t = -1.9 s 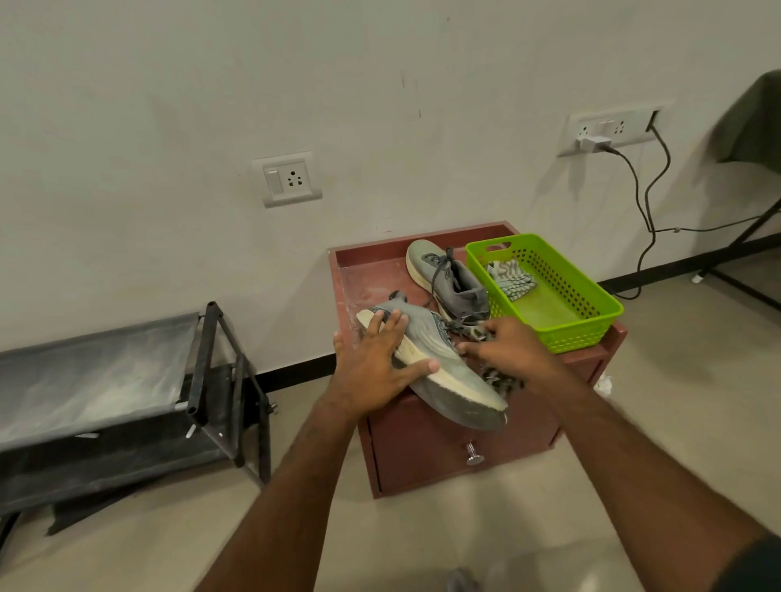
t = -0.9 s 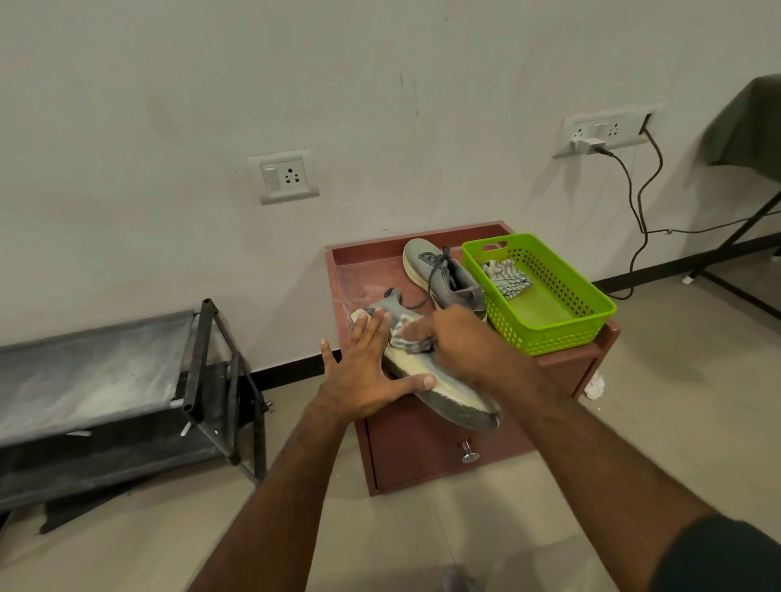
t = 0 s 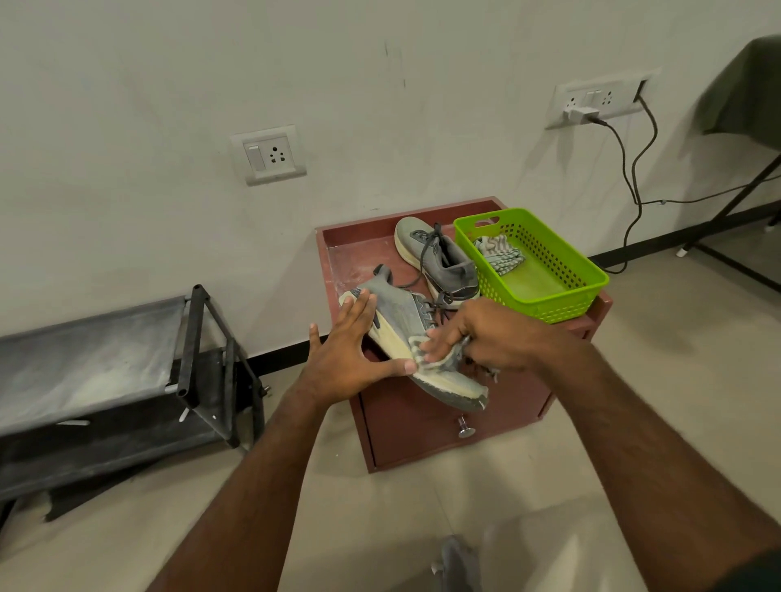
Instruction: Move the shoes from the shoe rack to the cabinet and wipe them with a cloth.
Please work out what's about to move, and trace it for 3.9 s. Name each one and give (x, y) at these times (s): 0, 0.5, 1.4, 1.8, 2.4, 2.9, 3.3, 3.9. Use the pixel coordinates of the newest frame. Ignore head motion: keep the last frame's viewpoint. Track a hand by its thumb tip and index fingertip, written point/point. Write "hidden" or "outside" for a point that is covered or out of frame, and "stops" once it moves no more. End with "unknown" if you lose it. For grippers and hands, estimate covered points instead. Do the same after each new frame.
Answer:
grey sneaker: (409, 336) (417, 348) (393, 312) (408, 303) (386, 306) (401, 312) (396, 305) (393, 306)
striped cloth: (437, 353) (390, 319) (438, 358) (442, 370) (412, 342) (446, 379) (434, 341) (442, 341)
left hand: (415, 364)/(374, 293) (421, 383)/(383, 289) (411, 367)/(368, 293) (414, 377)/(394, 299) (421, 380)/(385, 313) (430, 385)/(408, 312) (440, 364)/(407, 309) (420, 350)/(394, 304)
right hand: (474, 354)/(430, 357) (410, 323)/(379, 322) (458, 373)/(423, 350) (460, 368)/(417, 349) (423, 358)/(400, 340) (468, 369)/(438, 373) (442, 351)/(428, 336) (458, 346)/(424, 332)

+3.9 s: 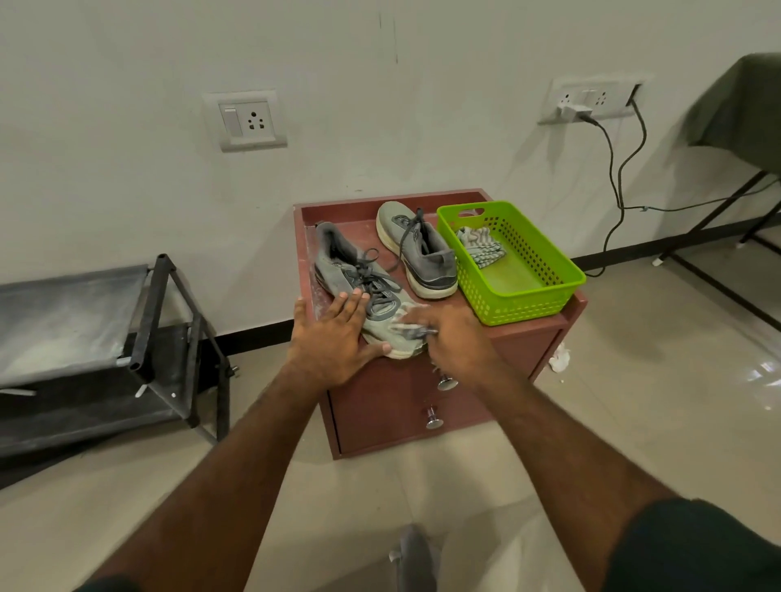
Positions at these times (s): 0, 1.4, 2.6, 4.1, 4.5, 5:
grey sneaker: (366, 290) (365, 284) (370, 293) (357, 255) (356, 246) (329, 224)
grey sneaker: (417, 249) (417, 249) (417, 249) (415, 247) (410, 243) (389, 224)
striped cloth: (412, 330) (415, 318) (418, 297) (425, 325) stops
left hand: (390, 338)/(367, 289) (397, 338)/(396, 304) (329, 279)/(329, 245) (381, 298)/(362, 270) (375, 283)/(365, 263) (343, 262)/(328, 245)
right hand: (429, 336)/(395, 320) (426, 328)/(410, 311) (441, 304)/(420, 277) (423, 288)/(442, 262) (413, 277)/(425, 257) (393, 257)/(407, 239)

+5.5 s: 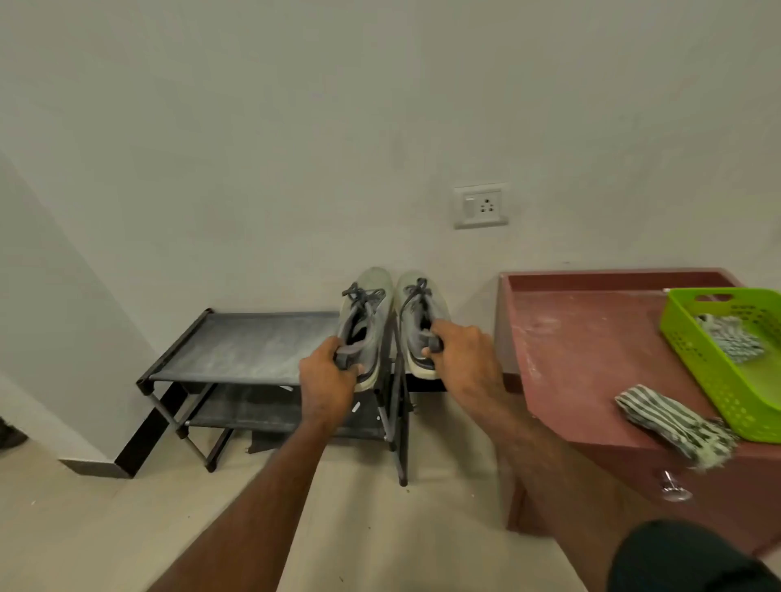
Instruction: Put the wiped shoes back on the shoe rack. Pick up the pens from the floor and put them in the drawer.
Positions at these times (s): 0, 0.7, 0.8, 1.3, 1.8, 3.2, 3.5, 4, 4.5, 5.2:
grey sneaker: (365, 323) (304, 330) (305, 333) stops
grey sneaker: (421, 322) (342, 327) (344, 329) (346, 336) stops
striped cloth: (675, 425) (675, 425) (675, 425) (675, 425) (631, 401) outside stops
red drawer: (669, 478) (669, 478) (669, 478) (669, 478) (669, 478) (669, 478) (667, 476) (693, 520) (736, 581) outside
left hand: (357, 369)/(348, 352) (299, 366)/(291, 350) (298, 367)/(290, 347) (478, 376)/(469, 381) (596, 411)/(587, 415) (642, 464)/(640, 464) (579, 498)/(589, 446) (536, 497)/(557, 442) (509, 478)/(559, 435) (522, 497)/(555, 448)
right hand: (423, 348)/(428, 345) (331, 356)/(326, 351) (332, 356)/(327, 348) (533, 392)/(522, 390) (654, 420)/(655, 397) (719, 450)/(712, 444) (669, 501)/(662, 483) (676, 546)/(679, 536) outside/(603, 526) outside/(612, 584)

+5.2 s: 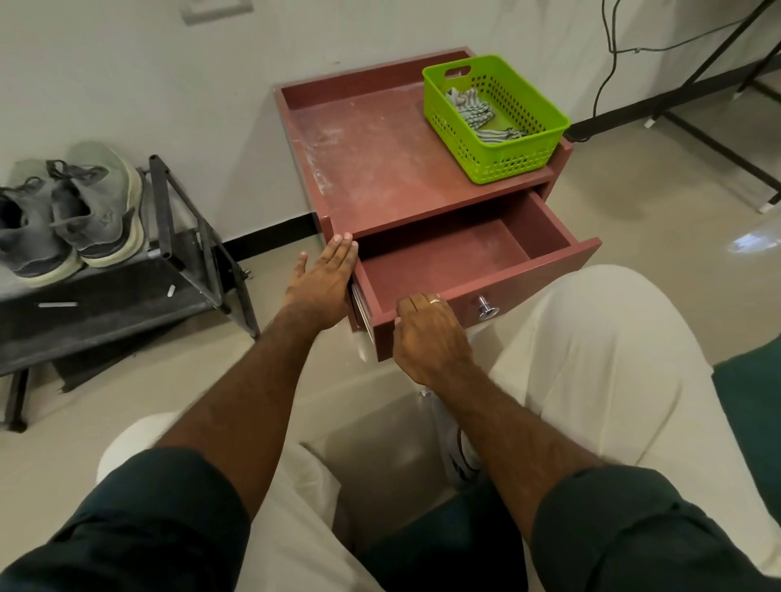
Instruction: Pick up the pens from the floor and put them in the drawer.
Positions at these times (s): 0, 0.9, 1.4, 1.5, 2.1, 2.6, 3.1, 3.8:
thin blue pen: hidden hidden hidden hidden (119, 547) (119, 547) (119, 547) (143, 529)
left hand: (335, 288)/(351, 238) (344, 292)/(356, 245) (343, 287)/(358, 244) (347, 289)/(360, 246) (93, 366)/(94, 375) outside (78, 584)/outside outside
right hand: (402, 317)/(403, 314) (411, 319)/(410, 329) (393, 322)/(389, 313) (387, 315)/(385, 304) (151, 318)/(150, 329) (15, 553)/(15, 544) (94, 534)/(91, 538) (130, 536)/(129, 534)

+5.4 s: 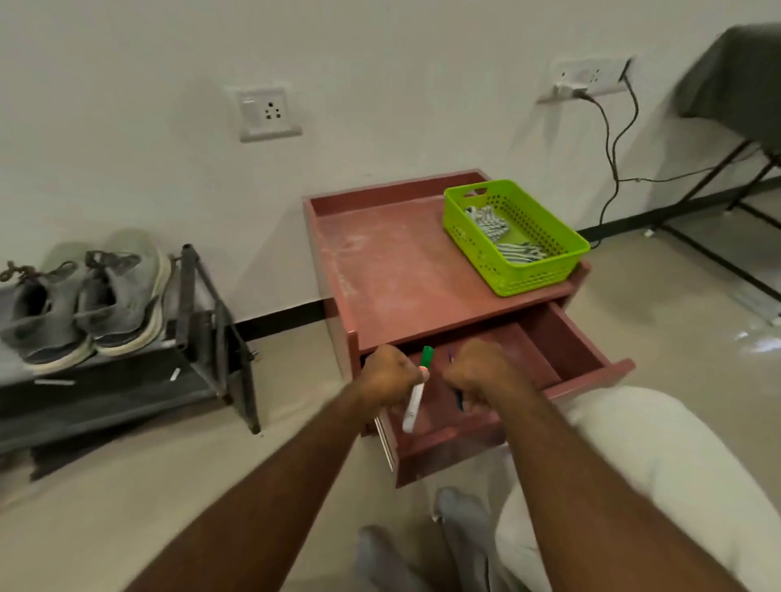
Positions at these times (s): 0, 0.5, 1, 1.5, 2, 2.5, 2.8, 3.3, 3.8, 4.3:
white marker with green cap: (417, 389) (427, 386) (422, 409) stops
thin blue pen: (458, 385) (437, 371) (437, 406) stops
left hand: (425, 373)/(414, 387) (420, 375)/(409, 373) (423, 370)/(419, 373) (242, 354)/(223, 371) outside outside outside outside outside outside
right hand: (450, 376)/(457, 390) (448, 376)/(455, 379) (444, 370)/(447, 366) (279, 389)/(278, 377) outside outside outside outside outside outside

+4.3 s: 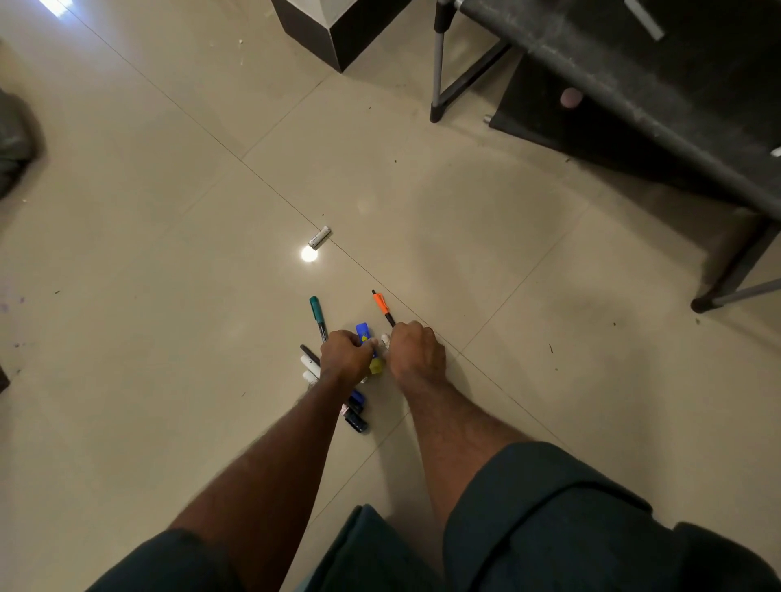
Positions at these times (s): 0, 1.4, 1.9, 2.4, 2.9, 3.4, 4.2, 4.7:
blue and yellow glue stick: (369, 348) outside outside outside outside hidden hidden hidden
orange and black pen: (388, 315) (388, 315) (388, 315) (388, 315) (388, 315) (388, 315) (388, 319) (457, 312)
left hand: (373, 340)/(366, 354) outside outside unknown
right hand: (391, 339)/(401, 333) outside unknown

